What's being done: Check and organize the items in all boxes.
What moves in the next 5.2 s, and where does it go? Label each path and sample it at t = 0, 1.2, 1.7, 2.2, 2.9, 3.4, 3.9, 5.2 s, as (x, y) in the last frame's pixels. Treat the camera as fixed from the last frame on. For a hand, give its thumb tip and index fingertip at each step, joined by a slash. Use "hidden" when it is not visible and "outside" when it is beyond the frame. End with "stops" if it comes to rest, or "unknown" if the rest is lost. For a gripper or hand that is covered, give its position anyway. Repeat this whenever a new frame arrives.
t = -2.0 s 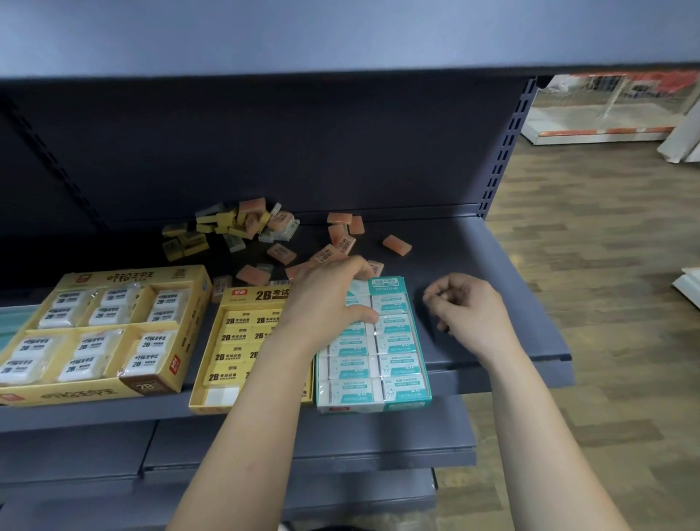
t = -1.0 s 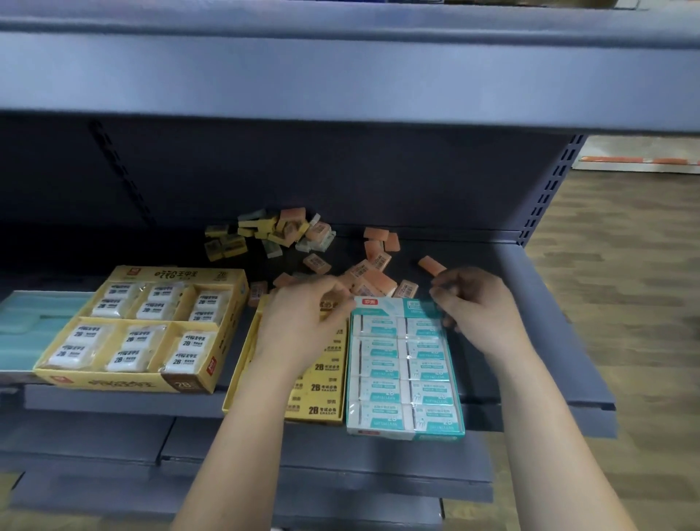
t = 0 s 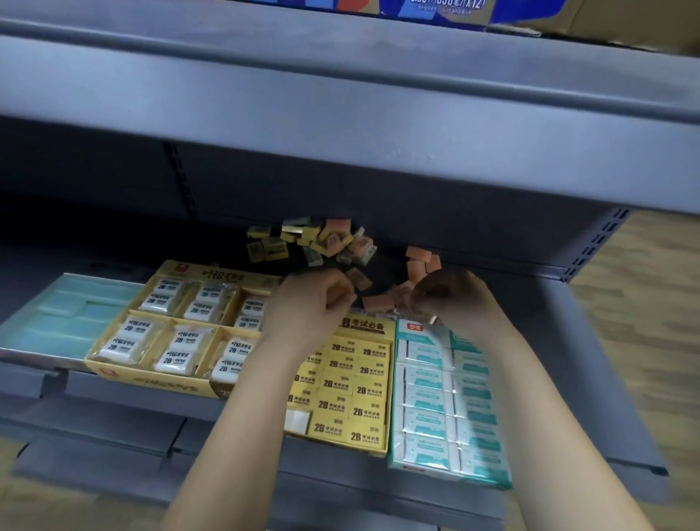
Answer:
pink eraser: (378, 303) (298, 273) (84, 252) (44, 260) (2, 275) outside outside outside
pink eraser: hidden (353, 282) (198, 271) (117, 268) (51, 302) (21, 333) stops
left hand: (351, 292)/(352, 292) (310, 274)/(316, 264) (115, 261)/(107, 253) (70, 264)/(70, 260) (34, 280)/(33, 273) (5, 283)/(5, 282) (4, 292)/(4, 280) (26, 305)/(25, 309)
right hand: (411, 302)/(407, 302) (352, 295)/(360, 306) (191, 282)/(199, 281) (119, 278)/(116, 264) (58, 293)/(55, 288) (25, 328)/(29, 326) (25, 331)/(26, 328) (72, 301)/(62, 291)

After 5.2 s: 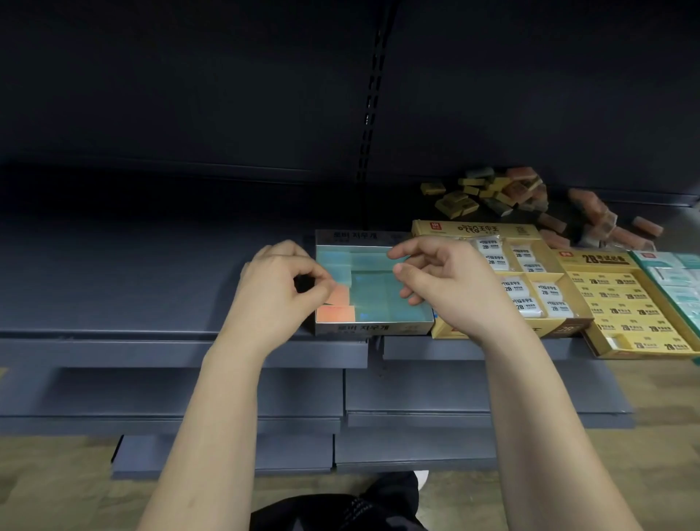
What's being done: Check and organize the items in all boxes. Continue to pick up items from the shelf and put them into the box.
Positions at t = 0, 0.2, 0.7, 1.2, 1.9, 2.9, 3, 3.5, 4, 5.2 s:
pink eraser: hidden hidden hidden hidden hidden (625, 225) (625, 225) (629, 218) (597, 207) (340, 247)
pink eraser: (628, 238) (628, 238) (628, 238) (628, 238) hidden hidden hidden (692, 223) (621, 229) (381, 303)
left hand: (332, 280)/(335, 283) (335, 281)/(338, 282) (335, 285)/(342, 287) (375, 241)/(377, 231) (589, 216)/(573, 205) (629, 218)/(613, 221) (626, 220)/(613, 233) (631, 221)/(620, 217) (600, 202)/(598, 197) (336, 239)/(333, 233)
right hand: (398, 267)/(388, 258) (396, 266)/(387, 258) (399, 267)/(389, 258) (454, 250)/(444, 246) (636, 230)/(623, 225) (669, 229)/(667, 221) (673, 233)/(677, 227) (689, 225)/outside (620, 243)/(620, 222) (382, 296)/(378, 294)

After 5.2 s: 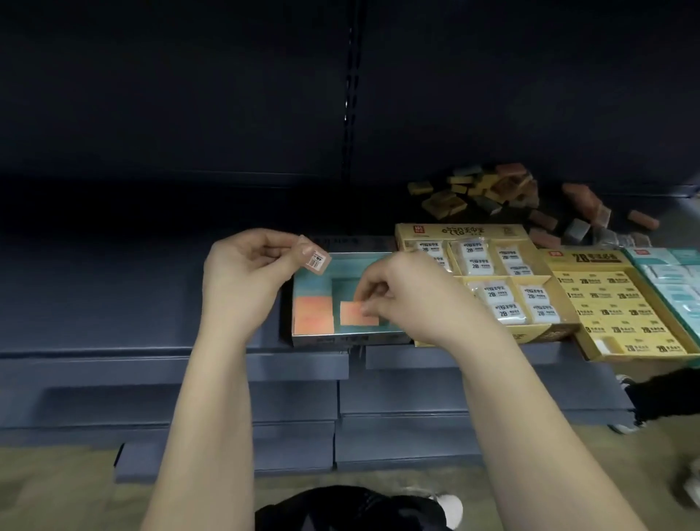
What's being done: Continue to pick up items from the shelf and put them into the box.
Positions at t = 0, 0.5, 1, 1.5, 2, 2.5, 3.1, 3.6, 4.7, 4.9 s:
pink eraser: (314, 257) (295, 268) (307, 253) (300, 252) (306, 278) (315, 247) (320, 255) (324, 261) (348, 305) (348, 307)
pink eraser: (359, 313) (351, 325) stops
left hand: (310, 249)/(306, 243) (290, 246)/(281, 259) (311, 260)/(303, 241) (304, 247)/(303, 240) (312, 255)/(287, 257) (314, 253)/(317, 236) (306, 239)/(325, 225) (323, 261)/(343, 235) (353, 300)/(354, 298) (356, 300)/(356, 298)
right hand: (360, 305)/(356, 304) (355, 313)/(346, 317) (350, 317)/(345, 314) (349, 313)/(344, 310) (409, 264)/(400, 264) stops

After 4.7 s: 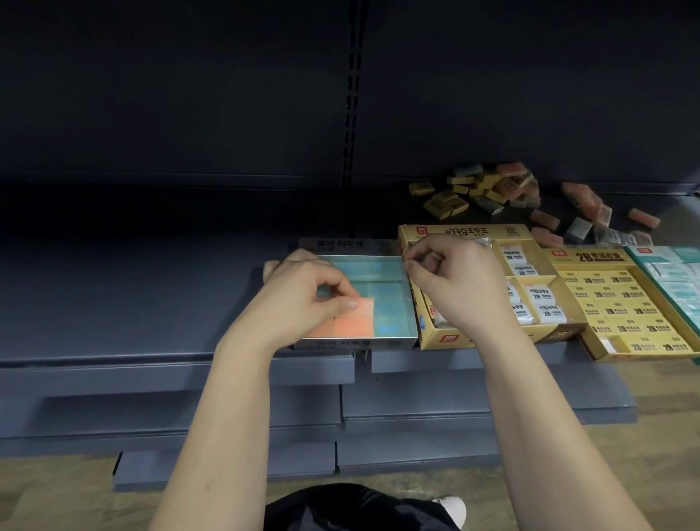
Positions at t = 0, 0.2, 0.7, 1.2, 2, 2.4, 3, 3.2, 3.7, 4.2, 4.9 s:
teal and white eraser: (577, 229) (577, 229) (577, 229) hidden hidden (611, 209) (679, 230) (684, 232) outside outside outside
plastic-wrapped white 2B eraser: (614, 237) (614, 237) (614, 237) (614, 237) (614, 237) (614, 237) (621, 241) (617, 239) (628, 212) (615, 233) (615, 241)
left hand: (359, 302)/(359, 300) (361, 302)/(361, 300) (403, 246)/(401, 228) (533, 218)/(522, 200) (599, 215)/(582, 201) (610, 216)/(627, 209) (639, 231)/(602, 237) (638, 240)/(604, 237) (651, 208)/(630, 196) (641, 228)/(614, 212) (638, 238)/(617, 224)
right hand: (410, 263)/(405, 265) (410, 265)/(404, 264) (451, 251)/(446, 251) (598, 223)/(589, 215) (581, 232)/(574, 219) (625, 207)/(626, 209) (682, 230)/(696, 227) (686, 234)/outside outside outside outside

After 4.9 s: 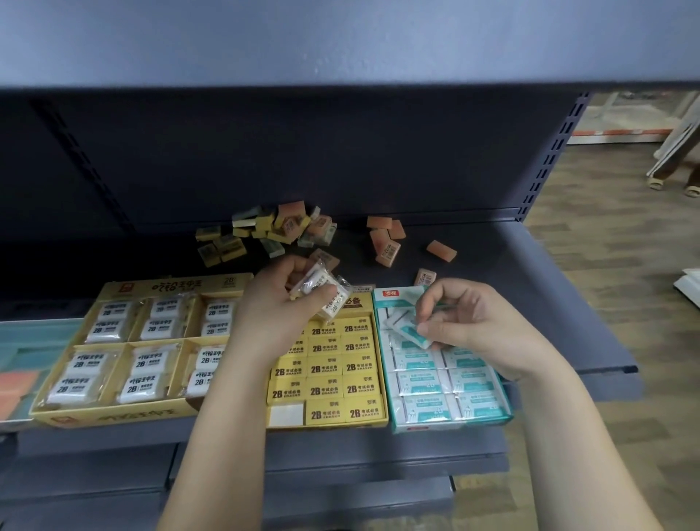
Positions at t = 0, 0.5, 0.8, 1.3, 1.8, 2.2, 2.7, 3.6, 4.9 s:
plastic-wrapped white 2B eraser: (322, 289) (324, 291) (322, 290) (314, 288) (213, 290) (217, 312) stops
left hand: (335, 286)/(322, 270) (338, 288)/(326, 271) (337, 289)/(323, 273) (323, 286)/(313, 268) (223, 277)/(221, 260) (223, 292)/(227, 283) (227, 311)/(229, 291) (307, 269)/(309, 277) (335, 257)/(324, 242)
right hand: (413, 333)/(422, 320) (416, 348)/(413, 335) (413, 356)/(405, 334) (394, 341)/(401, 333) (366, 307)/(368, 305) (362, 301)/(362, 301) (361, 300)/(359, 301) (378, 260)/(369, 262) (374, 257)/(378, 256)

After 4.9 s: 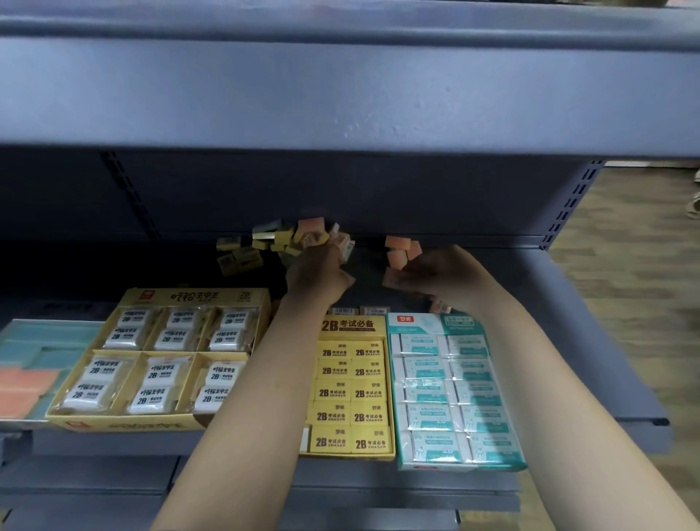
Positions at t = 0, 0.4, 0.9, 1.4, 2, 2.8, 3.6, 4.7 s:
pink eraser: (343, 279) (351, 270) (190, 284) (30, 313) outside (2, 322) (16, 325) outside
pink eraser: (396, 279) (398, 275) (252, 298) (82, 327) (17, 365) (8, 403) (1, 410) (1, 410)
left hand: (351, 276)/(341, 260) (347, 268)/(345, 263) (203, 283)/(202, 268) (34, 315)/(37, 296) outside outside (12, 320)/(18, 304) outside
right hand: (391, 280)/(395, 279) (395, 284)/(399, 274) (269, 316)/(255, 284) (94, 340)/(83, 322) (36, 358)/(37, 353) (26, 383)/(37, 382) (72, 340)/(62, 337) (103, 333)/(91, 333)

